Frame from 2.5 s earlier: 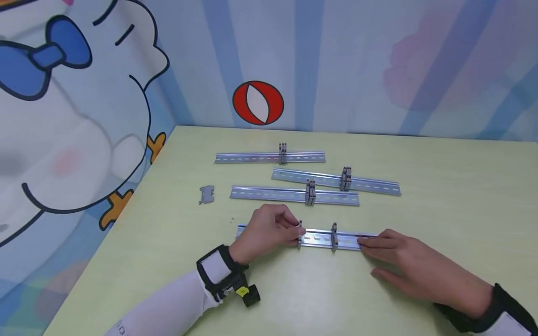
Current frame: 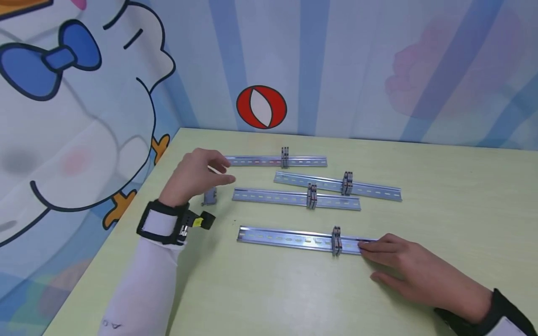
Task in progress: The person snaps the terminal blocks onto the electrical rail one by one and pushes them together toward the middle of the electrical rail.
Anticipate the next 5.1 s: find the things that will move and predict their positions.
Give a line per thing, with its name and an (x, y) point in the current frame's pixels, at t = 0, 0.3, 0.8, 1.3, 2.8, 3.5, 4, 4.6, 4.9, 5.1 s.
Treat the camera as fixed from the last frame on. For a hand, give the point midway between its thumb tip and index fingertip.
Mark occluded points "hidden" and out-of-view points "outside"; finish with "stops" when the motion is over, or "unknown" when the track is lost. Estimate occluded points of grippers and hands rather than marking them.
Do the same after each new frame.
gray terminal block: (210, 196) (210, 196) (212, 194) (216, 197) (243, 230) (244, 228) (244, 230) (243, 232) (244, 231) (255, 232)
left hand: (235, 174) (217, 179) (221, 193) (224, 203) (246, 227) (246, 225) (246, 228) (246, 224) (249, 222) (258, 223)

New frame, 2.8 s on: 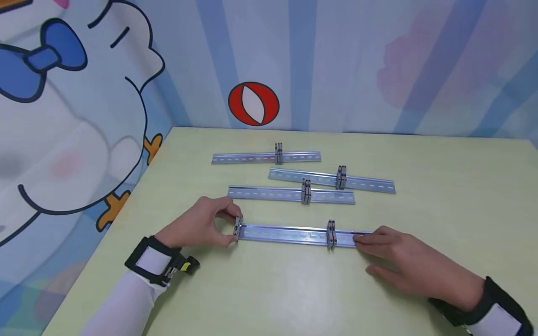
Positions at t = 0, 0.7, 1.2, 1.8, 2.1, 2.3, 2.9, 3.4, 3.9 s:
gray terminal block: (238, 228) (239, 226) (239, 228) (237, 230) (239, 228) (250, 230) (285, 233) (314, 235) hidden
left hand: (242, 225) (241, 223) (241, 226) (241, 222) (244, 220) (253, 221) (284, 225) (312, 227) unknown

